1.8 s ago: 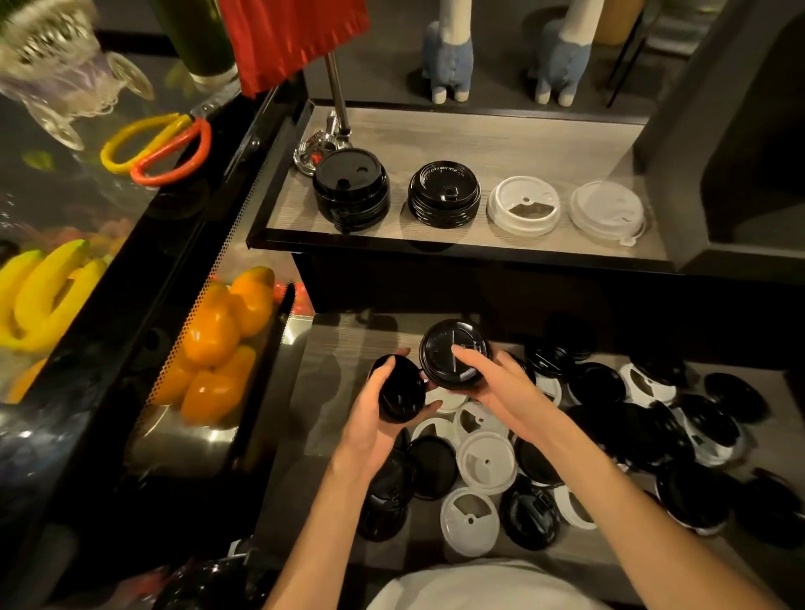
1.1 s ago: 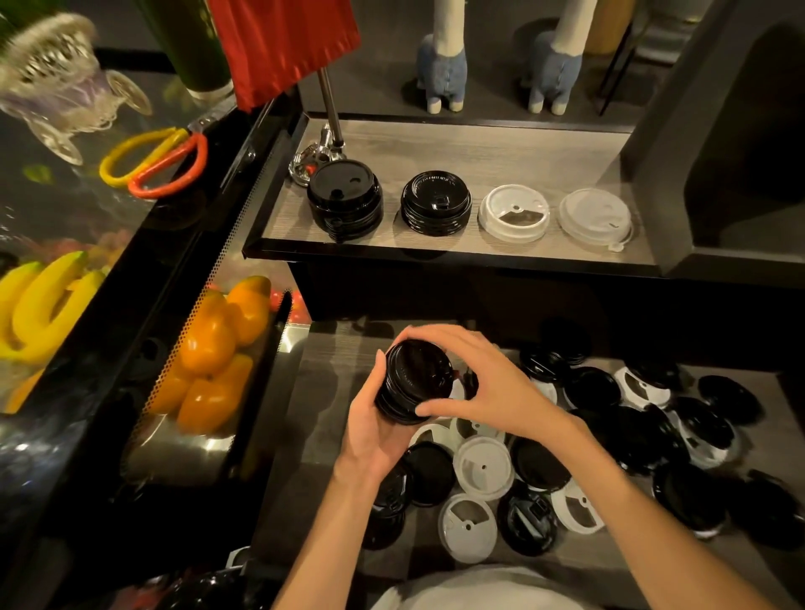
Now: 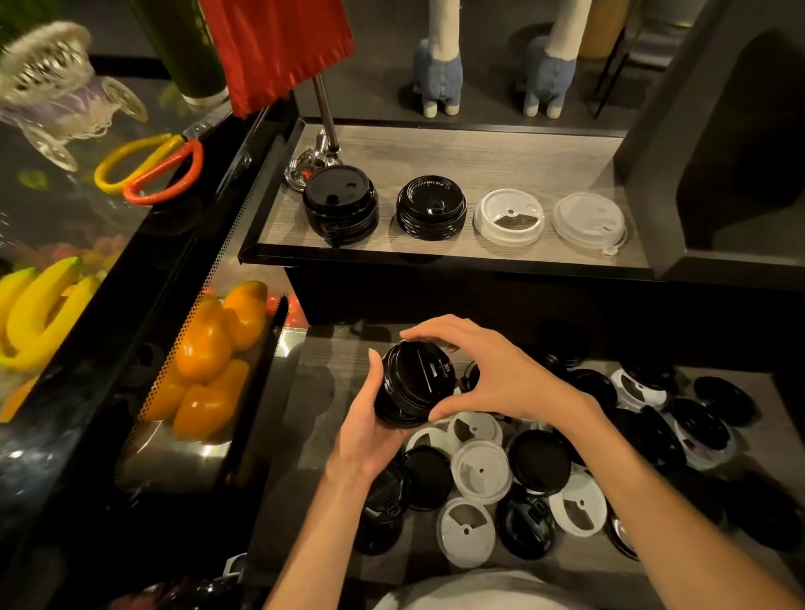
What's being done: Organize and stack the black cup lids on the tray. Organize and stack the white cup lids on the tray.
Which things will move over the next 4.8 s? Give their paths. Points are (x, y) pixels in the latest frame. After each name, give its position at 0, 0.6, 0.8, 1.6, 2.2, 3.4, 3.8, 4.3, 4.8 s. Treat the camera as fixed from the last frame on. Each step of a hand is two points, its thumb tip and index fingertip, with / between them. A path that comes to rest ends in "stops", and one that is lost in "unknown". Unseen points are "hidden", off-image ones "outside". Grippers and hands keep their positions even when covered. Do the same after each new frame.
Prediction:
small stack of black lids: (402, 390) (399, 378) (399, 368) (411, 349) (438, 210) (435, 202) (436, 194) hidden hidden
black flip-tab lid: (421, 375) (431, 341) (423, 356) (425, 348) (438, 196) (436, 188) stops
left hand: (374, 357)/(423, 357) (377, 351)/(414, 342) (386, 347)/(406, 328) (418, 344)/(408, 304) (413, 196)/(403, 183) (419, 178)/(407, 180) (404, 166)/(395, 150) (420, 431)/(417, 423) (407, 432)/(420, 419)
right hand: (427, 418)/(405, 335) (421, 374)/(428, 310) (415, 366)/(427, 325) (432, 338)/(424, 322) (463, 185)/(478, 183) (445, 173)/(466, 185) (466, 181)/(473, 185) (480, 467)/(475, 425) (485, 470)/(468, 429)

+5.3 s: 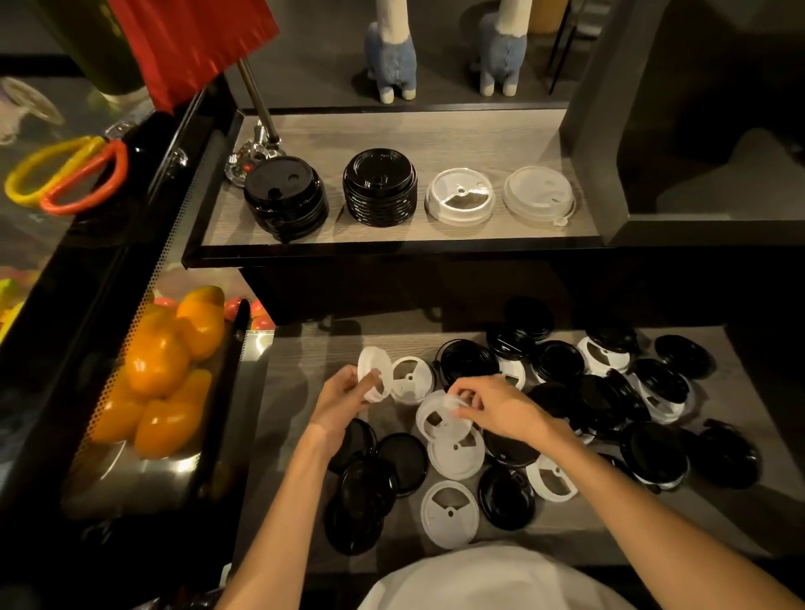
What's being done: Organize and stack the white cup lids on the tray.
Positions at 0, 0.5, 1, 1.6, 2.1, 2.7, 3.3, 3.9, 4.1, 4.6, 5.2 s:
white cup lid: (374, 374) (405, 384) (419, 384) (419, 387) (410, 388) (373, 417) (395, 415) hidden hidden hidden hidden
white cup lid: (443, 416) (429, 387) (421, 377) (421, 380) (413, 379) (375, 411) (396, 409) hidden hidden hidden hidden
white cup lid: (441, 415) (441, 415) (441, 415) (441, 415) (441, 415) (439, 416) (430, 389) (414, 417) (393, 411) (380, 415) hidden
white cup lid: (457, 454) (457, 454) (457, 454) (457, 454) (457, 454) (457, 454) (457, 454) (457, 454) (457, 454) (450, 417) (416, 403)
left hand: (377, 374)/(377, 381) (389, 369)/(418, 367) (391, 361)/(424, 358) (394, 351)/(434, 355) (387, 353)/(423, 358) (374, 392)/(382, 387) (374, 382)/(407, 384) (381, 378)/(424, 384) (389, 389)/(401, 388) (374, 387)/(387, 389) (381, 372)/(425, 379)
right hand: (453, 412)/(450, 400) (445, 369)/(440, 355) (432, 348)/(426, 338) (431, 355)/(428, 344) (413, 412)/(407, 344) (463, 443)/(440, 406) (423, 434)/(425, 399) (417, 458)/(393, 380) (422, 415)/(419, 375) (448, 450)/(431, 384) (424, 434)/(418, 366)

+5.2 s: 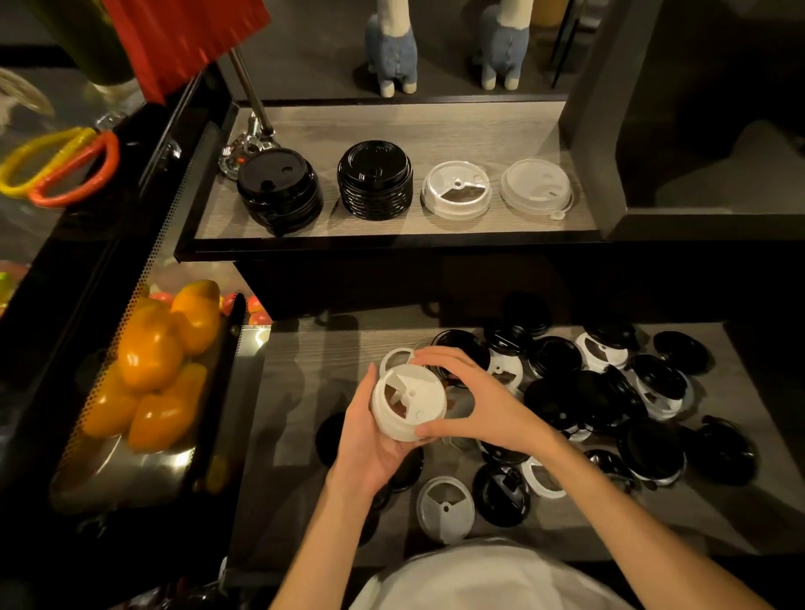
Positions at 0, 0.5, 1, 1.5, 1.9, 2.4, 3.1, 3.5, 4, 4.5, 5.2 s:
white cup lid: (410, 399) (411, 391) (452, 253) (456, 165) stops
black sip lid: hidden hidden (460, 352) (460, 352) (460, 352) (460, 352) (457, 360) (463, 355) (414, 363) (436, 380) (447, 368)
black sip lid: (460, 346) (460, 346) (460, 346) (460, 346) (460, 346) (460, 346) (458, 356) (472, 348) (496, 349) (474, 346) (464, 357)
left hand: (375, 368)/(420, 374) (381, 355)/(422, 363) (407, 222)/(465, 234) (382, 181)/(409, 191) (401, 183)/(417, 188) (409, 374)/(407, 359) (407, 375)/(400, 349) (449, 354)/(445, 348) (399, 358)/(404, 351) (425, 358)/(438, 349) (420, 336)/(452, 335)
right hand: (418, 429)/(413, 362) (425, 420)/(409, 352) (440, 299)/(435, 213) (464, 203)/(436, 149) (469, 212)/(435, 136) (456, 376)/(457, 348) (452, 383)/(447, 337) (470, 334)/(452, 334) (511, 318)/(481, 332) (472, 338)/(465, 327) (441, 392)/(437, 312)

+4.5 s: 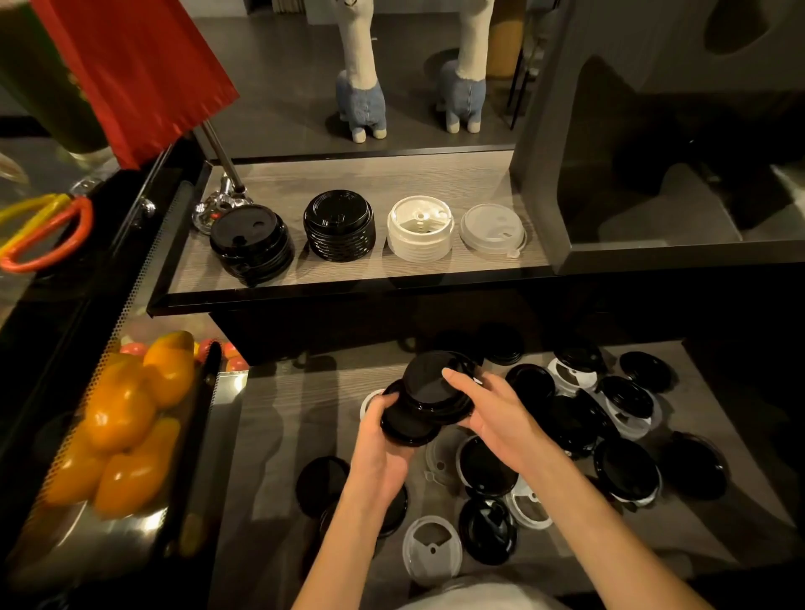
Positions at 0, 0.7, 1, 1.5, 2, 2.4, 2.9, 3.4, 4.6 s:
black sip lid: (407, 419) (416, 407) (404, 393) (404, 397) (403, 395) (388, 387) (394, 376) (386, 378) (345, 292)
black sip lid: (440, 384) (426, 397) (457, 336) (416, 381) (415, 381) (452, 332) (407, 368) (388, 364) (344, 278)
left hand: (400, 396)/(414, 385) (394, 374)/(425, 371) (374, 369)/(408, 361) (362, 360)/(421, 360) (359, 354)/(419, 359) (360, 362)/(400, 352) (373, 361)/(405, 344) (356, 347)/(396, 336) (361, 303)/(341, 275)
right hand: (444, 373)/(438, 363) (415, 430)/(407, 351) (448, 357)/(457, 299) (413, 428)/(398, 336) (412, 428)/(395, 344) (446, 355)/(454, 304) (385, 406)/(410, 336) (394, 368)/(396, 333) (385, 281)/(379, 256)

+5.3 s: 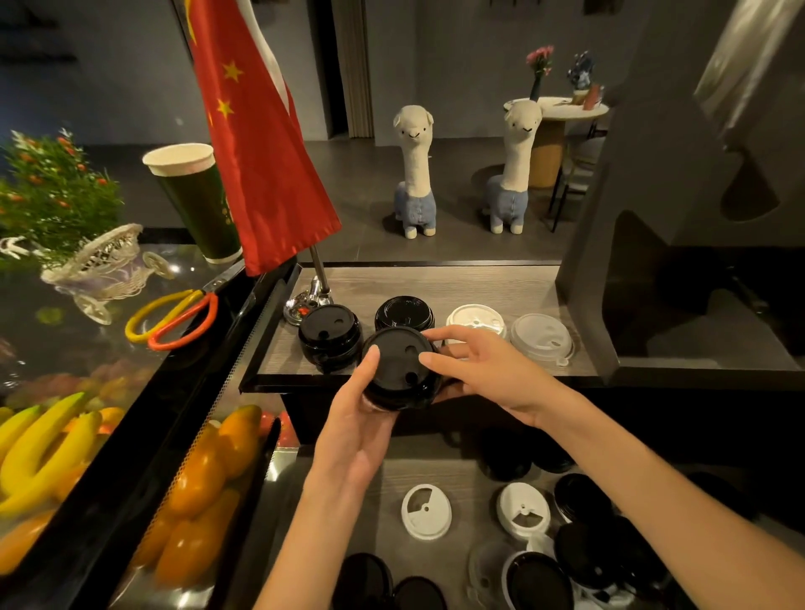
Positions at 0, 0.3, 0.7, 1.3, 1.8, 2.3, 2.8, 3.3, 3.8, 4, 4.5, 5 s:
black sip lid: (400, 376) (395, 376) (388, 358) (375, 349) (359, 336) (350, 323) (343, 321) (339, 321) (344, 335) (343, 332) (318, 311) (321, 322)
black sip lid: (400, 363) (398, 363) (398, 345) (388, 337) (374, 326) (369, 315) (364, 312) (367, 287) (357, 317) (355, 316) (330, 292) (323, 306)
left hand: (379, 355)/(400, 344) (379, 351)/(398, 341) (341, 331)/(389, 320) (334, 320)/(382, 309) (314, 299)/(373, 296) (314, 289)/(353, 276) (328, 301)/(346, 274) (294, 300)/(349, 296) (289, 299)/(358, 301) (287, 297)/(350, 300) (292, 272)/(331, 270) (289, 309)/(287, 296)
right hand: (422, 360)/(416, 337) (410, 374)/(407, 310) (397, 382)/(394, 305) (396, 372)/(381, 294) (388, 357)/(362, 281) (357, 342)/(373, 288) (353, 331)/(363, 273) (372, 301)/(362, 264) (371, 346)/(336, 279) (363, 344)/(335, 275) (322, 329)/(309, 257) (318, 324)/(313, 281)

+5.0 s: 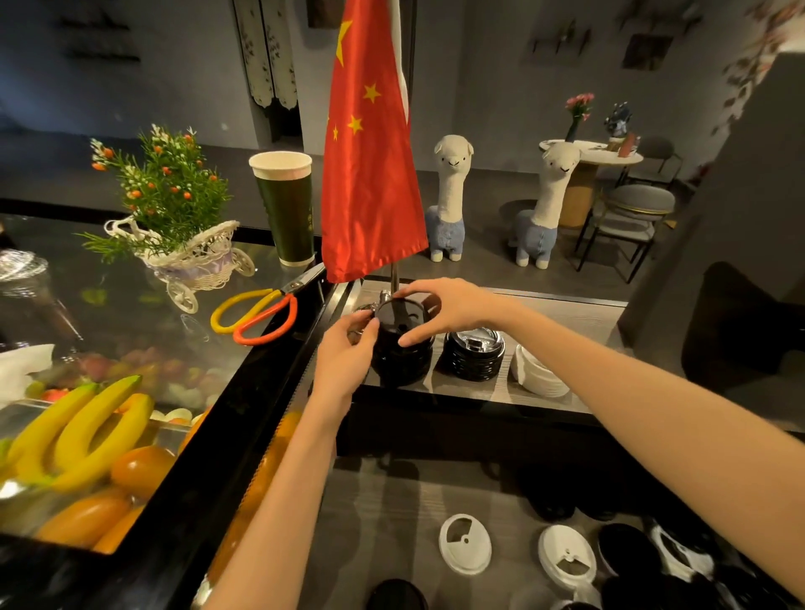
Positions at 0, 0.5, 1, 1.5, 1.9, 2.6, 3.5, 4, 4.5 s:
translucent cup lid: outside outside outside outside (532, 570) outside outside (578, 484) (525, 403)
white cup lid: hidden hidden outside outside outside outside outside (675, 442) (570, 352)
left hand: (375, 319)/(370, 306) (380, 334)/(369, 319) (390, 417)/(388, 410) outside (512, 562)/(502, 555) (502, 586)/(510, 584) (582, 605)/(606, 600) (571, 438)/(585, 444) (513, 367)/(531, 372)
right hand: (403, 337)/(394, 294) (399, 353)/(396, 307) (467, 402)/(462, 386) outside/(531, 574) (529, 609)/(531, 528) outside outside (636, 462)/(638, 398) (562, 371)/(543, 320)

